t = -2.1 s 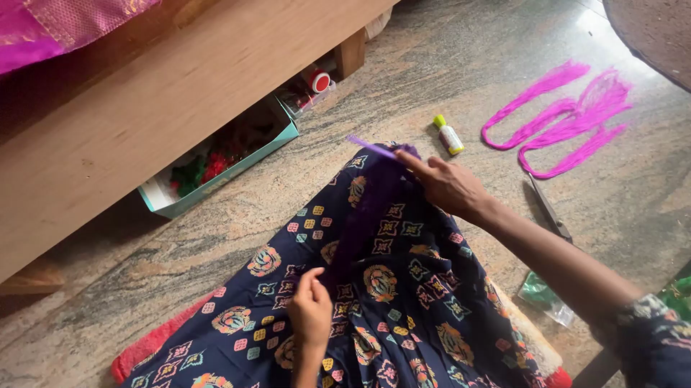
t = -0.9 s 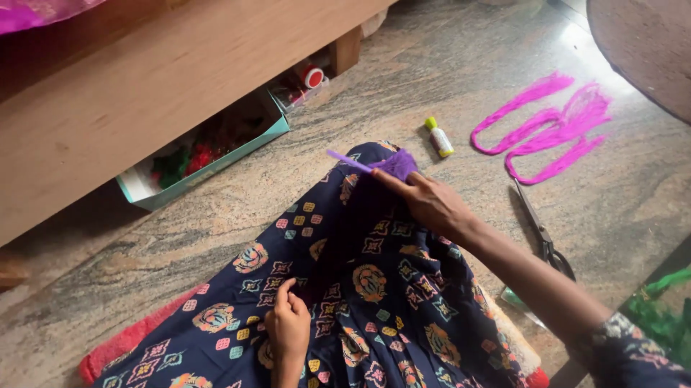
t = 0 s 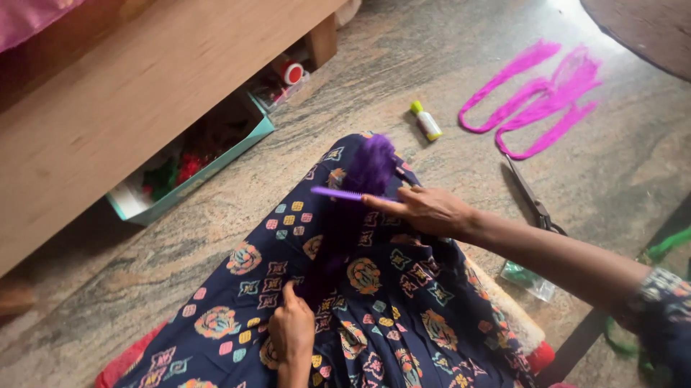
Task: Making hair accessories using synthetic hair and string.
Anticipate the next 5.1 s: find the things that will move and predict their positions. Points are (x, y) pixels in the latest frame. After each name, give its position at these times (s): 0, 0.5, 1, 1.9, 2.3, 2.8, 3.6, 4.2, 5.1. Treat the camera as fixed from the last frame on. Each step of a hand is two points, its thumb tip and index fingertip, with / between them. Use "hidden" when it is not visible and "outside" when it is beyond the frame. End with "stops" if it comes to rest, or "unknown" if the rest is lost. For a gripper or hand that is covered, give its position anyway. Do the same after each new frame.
purple plastic comb: (362, 198) (387, 172) (389, 149) (368, 201) (387, 169) (391, 157) (370, 186) (386, 167) (396, 164)
left hand: (296, 295)/(288, 283) (298, 294)/(292, 282) (298, 296)/(293, 284) (298, 295)/(294, 285) (298, 295)/(294, 286) (300, 294)/(296, 283) (296, 301)/(296, 300) stops
right hand: (411, 196)/(383, 179) (416, 185)/(400, 166) (412, 175)/(407, 149) (398, 235)/(364, 198) (409, 194)/(373, 179) (408, 201)/(404, 156) (410, 202)/(380, 186) (414, 189)/(384, 168) (430, 175)/(414, 149)

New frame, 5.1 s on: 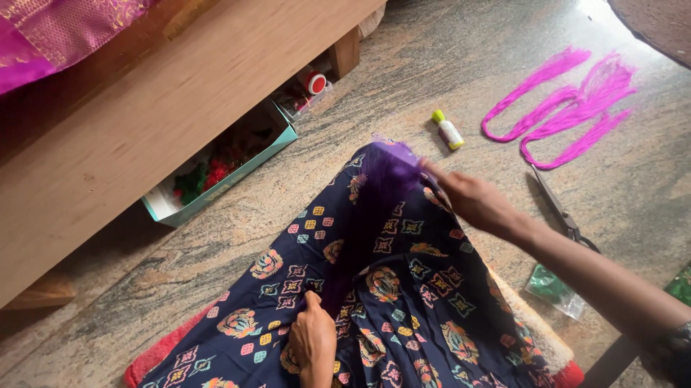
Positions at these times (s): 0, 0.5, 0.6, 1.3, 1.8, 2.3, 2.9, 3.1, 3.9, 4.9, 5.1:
purple plastic comb: (416, 164) (434, 234) (432, 297) (410, 308) (410, 308) (410, 308) (410, 308) (410, 308) (429, 172) (436, 240) (349, 366)
thick purple synthetic hair bundle: (356, 232) (356, 234) (353, 235) (286, 263) (253, 221) (283, 290) (350, 220) (346, 228) (347, 232) outside (124, 386)
left hand: (314, 307)/(313, 301) (290, 291)/(292, 286) (275, 280)/(277, 275) (156, 307)/(152, 297) (243, 237)/(309, 246) (189, 227)/(211, 248) (246, 240)/(253, 248) (267, 253)/(270, 258) (276, 276)/(288, 281) outside outside
right hand: (452, 175)/(434, 150) (453, 223)/(432, 202) (438, 264)/(413, 250) (376, 222)/(373, 230) (239, 221)/(256, 228) (252, 256)/(257, 230) (458, 168)/(440, 164) (430, 257)/(430, 251) (438, 178)/(438, 173) (441, 244)/(430, 241) (398, 275)/(394, 264)

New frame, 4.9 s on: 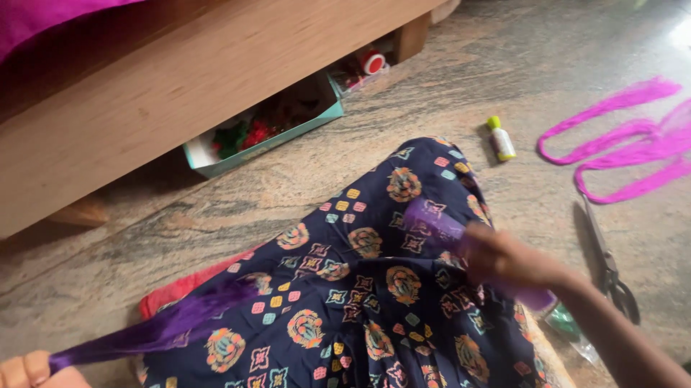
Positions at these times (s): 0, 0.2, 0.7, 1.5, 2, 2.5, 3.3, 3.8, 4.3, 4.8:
purple plastic comb: (473, 253) (373, 349) stops
thick purple synthetic hair bundle: (146, 336) (143, 321) (239, 244) (236, 267) (235, 286) (270, 262) (251, 250) (248, 262) (279, 239) (301, 204)
left hand: (4, 376)/outside outside (139, 180)/(178, 200) (141, 191)/(177, 197) (181, 209)/(206, 206) (275, 214)/(278, 218) (231, 201)/(247, 175) (188, 200)/(216, 182) (244, 234)/(250, 227) (221, 248)/(246, 228)
right hand: (470, 258)/(459, 251) (423, 278)/(420, 267) (255, 232)/(237, 213) (256, 247)/(243, 246) (283, 170)/(283, 174) (282, 170)/(280, 161) (328, 171)/(316, 176) (266, 274)/(268, 282) (278, 237)/(300, 251) (275, 182)/(294, 198)

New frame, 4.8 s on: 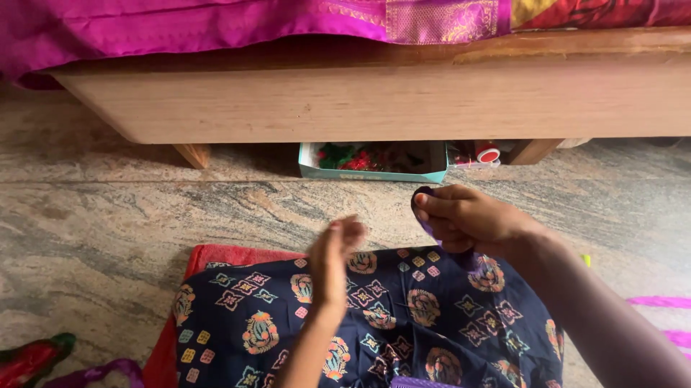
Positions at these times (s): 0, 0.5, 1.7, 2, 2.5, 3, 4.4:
thick purple synthetic hair bundle: (434, 226) (402, 216) (364, 179) (377, 200) (367, 203) (368, 199) (295, 178)
left hand: (337, 225)/(357, 219) (362, 172)/(437, 179) (407, 163)/(442, 149) (395, 158)/(425, 147) (383, 148)/(403, 133) (378, 142)/(401, 133) (313, 119)/(342, 104)
right hand: (421, 198)/(431, 219) (409, 220)/(413, 240) (401, 208)/(399, 192) (399, 212)/(400, 203) (396, 199)/(386, 185) (391, 196)/(384, 180) (414, 244)/(407, 250)

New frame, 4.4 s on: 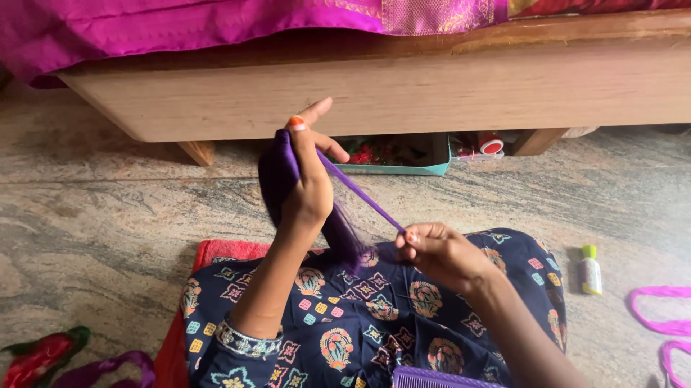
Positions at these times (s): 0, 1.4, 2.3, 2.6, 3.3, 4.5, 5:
thick purple synthetic hair bundle: (283, 178) (328, 196) (289, 202) (345, 216) (330, 204) hidden hidden
thin purple synthetic hair strand: (367, 200) hidden (360, 218) (374, 221) (404, 228) hidden (623, 273)
left hand: (297, 117)/(327, 101) (350, 146)/(364, 162) (288, 150)/(317, 166) (372, 169)/(382, 182) (336, 157)/(360, 176) unknown
right hand: (409, 238)/(402, 245) (371, 224)/(358, 211) (387, 241)/(375, 256) (399, 219)/(386, 196) (409, 248)/(399, 260) unknown

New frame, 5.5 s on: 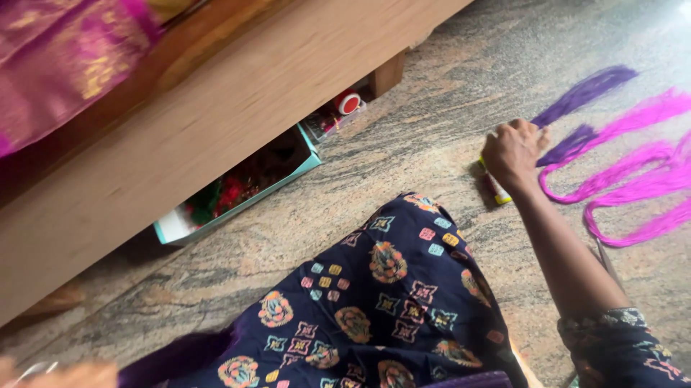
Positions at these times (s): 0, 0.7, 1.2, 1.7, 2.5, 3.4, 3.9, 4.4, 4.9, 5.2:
thick purple synthetic hair bundle: (178, 358) (111, 356) (68, 372) (59, 368) (55, 366) (60, 354) (105, 345) (114, 373) (86, 383) outside
thin purple synthetic hair strand: (545, 121) (494, 199) stops
left hand: (7, 353)/(73, 364) (82, 339)/(185, 290) (11, 356)/(124, 280) (10, 333)/(120, 284) outside/(99, 276) (38, 302)/(110, 275) (12, 347)/(97, 321) (120, 320)/(136, 305) (1, 353)/(67, 318) outside/(9, 356)
right hand: (493, 136)/(498, 140) (207, 336)/(189, 305) (172, 349)/(169, 327) (159, 337)/(158, 330) (163, 332)/(168, 314) (173, 339)/(183, 335) (337, 334)/(342, 326) (182, 345)/(171, 333) (237, 335)/(229, 349) (299, 312)/(295, 321)

